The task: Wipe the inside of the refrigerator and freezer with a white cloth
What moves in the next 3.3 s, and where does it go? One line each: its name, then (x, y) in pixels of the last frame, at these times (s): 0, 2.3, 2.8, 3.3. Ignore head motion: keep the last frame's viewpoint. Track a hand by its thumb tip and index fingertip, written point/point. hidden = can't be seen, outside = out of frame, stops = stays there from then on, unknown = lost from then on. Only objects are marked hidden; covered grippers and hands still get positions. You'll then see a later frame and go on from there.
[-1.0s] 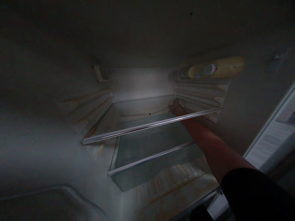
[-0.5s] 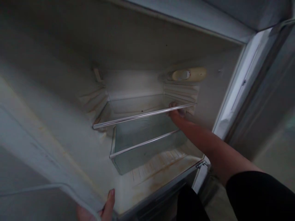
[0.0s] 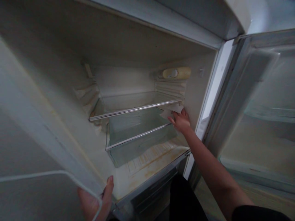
white cloth: (171, 113) (165, 162) (140, 154) (115, 145)
left hand: (114, 175)/(96, 173) (165, 178)/(166, 174) (146, 188)/(144, 180) (113, 183)/(100, 183)
right hand: (169, 118)/(172, 113) (164, 173)/(158, 164) unknown

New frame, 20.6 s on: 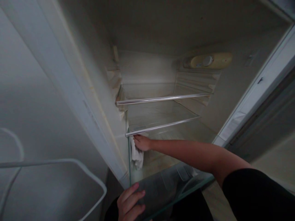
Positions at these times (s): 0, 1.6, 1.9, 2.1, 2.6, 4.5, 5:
white cloth: (137, 155) (145, 169) (165, 148) (194, 143) (154, 159) (145, 194) (210, 150)
clear green-tinted crisper drawer: (168, 169) (168, 169) (168, 169) (168, 169) (168, 169) (168, 169) (166, 148)
right hand: (132, 142)/(130, 140) (141, 177)/(134, 147) (175, 158)/(163, 135) (196, 153)/(184, 131) (164, 177)/(149, 144) (149, 219)/(153, 218) (208, 160)/(210, 163)

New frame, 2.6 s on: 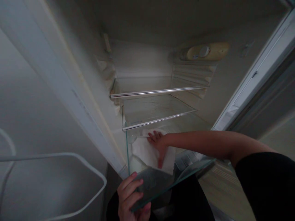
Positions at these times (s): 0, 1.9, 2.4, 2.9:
white cloth: (151, 152) (144, 184) (205, 141) (197, 146)
clear green-tinted crisper drawer: (166, 160) (166, 160) (163, 141) (161, 131)
right hand: (161, 168)/(146, 138) (148, 205)/(152, 204) (203, 150)/(204, 153) (188, 154)/(184, 147)

